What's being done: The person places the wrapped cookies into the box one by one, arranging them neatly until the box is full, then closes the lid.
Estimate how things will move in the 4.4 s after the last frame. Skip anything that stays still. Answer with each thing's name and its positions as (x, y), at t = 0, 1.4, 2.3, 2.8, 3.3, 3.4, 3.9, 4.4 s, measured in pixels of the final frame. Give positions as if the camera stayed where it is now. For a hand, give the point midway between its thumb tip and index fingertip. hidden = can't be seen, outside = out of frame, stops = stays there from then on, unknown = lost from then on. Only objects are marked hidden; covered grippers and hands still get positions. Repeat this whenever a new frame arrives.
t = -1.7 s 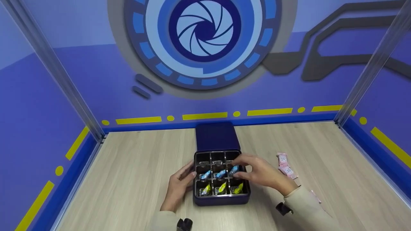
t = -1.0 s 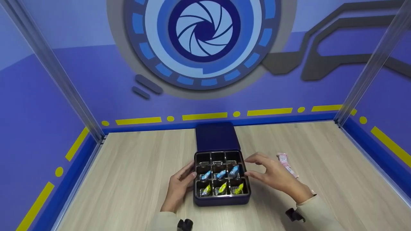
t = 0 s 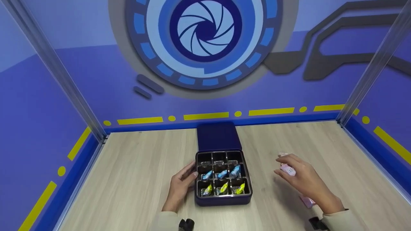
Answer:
pink wrapped cookie: (308, 201) (308, 201) (307, 200) (309, 199) (309, 198) (308, 197) (305, 193) (305, 193)
right hand: (277, 169) (303, 190) (306, 198) (311, 197) (312, 200) (311, 199) (308, 197) (307, 197)

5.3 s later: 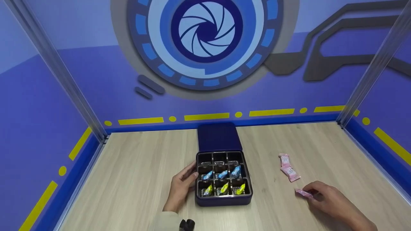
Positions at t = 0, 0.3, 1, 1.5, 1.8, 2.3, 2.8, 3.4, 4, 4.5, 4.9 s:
pink wrapped cookie: (304, 193) (304, 192) (301, 188) (297, 184) (290, 179) (278, 174) (269, 170) (261, 166) (250, 162) (243, 159) (236, 157)
right hand: (306, 198) (304, 196) (303, 190) (298, 185) (291, 181) (280, 177) (272, 173) (262, 168) (253, 165) (246, 162) (239, 160)

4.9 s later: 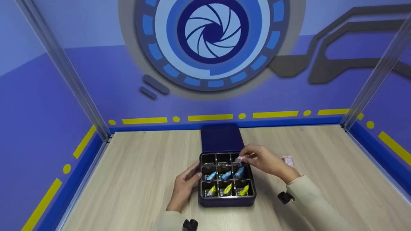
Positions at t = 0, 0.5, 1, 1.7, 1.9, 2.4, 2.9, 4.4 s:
pink wrapped cookie: (240, 158) (232, 156) (226, 155) (219, 154) (217, 154) (214, 157) (209, 158) (208, 161)
right hand: (243, 161) (235, 159) (230, 157) (221, 155) (220, 155) (217, 157) (212, 159) (211, 161)

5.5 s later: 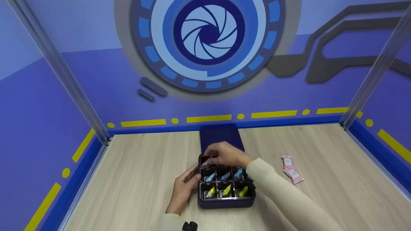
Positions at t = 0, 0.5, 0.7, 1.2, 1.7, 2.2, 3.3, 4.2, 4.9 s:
right hand: (209, 162) (215, 161) (220, 159) (231, 156) (251, 151) (270, 152) (289, 165) (291, 175) (292, 177)

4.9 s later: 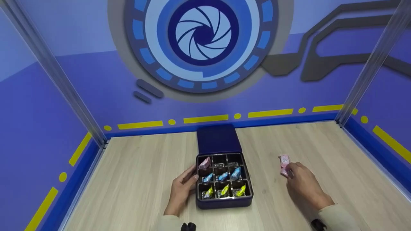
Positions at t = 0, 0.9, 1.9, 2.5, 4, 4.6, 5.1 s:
pink wrapped cookie: (286, 173) (286, 168) (285, 169) (284, 170) (272, 166) (263, 164) (256, 162)
right hand: (289, 175) (287, 172) (286, 171) (282, 171) (272, 169) (265, 166) (258, 164)

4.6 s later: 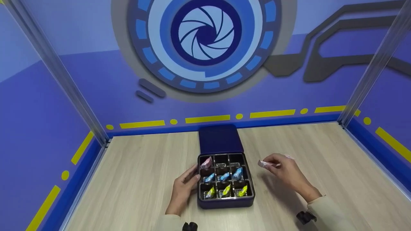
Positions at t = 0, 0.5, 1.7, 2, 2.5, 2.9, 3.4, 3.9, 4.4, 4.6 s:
pink wrapped cookie: (265, 164) (259, 162) (246, 159) (241, 158) (236, 157) (232, 156) (228, 157) (225, 158) (222, 159) (221, 160)
right hand: (266, 167) (260, 164) (248, 161) (243, 160) (239, 159) (235, 158) (231, 159) (228, 159) (224, 160) (224, 160)

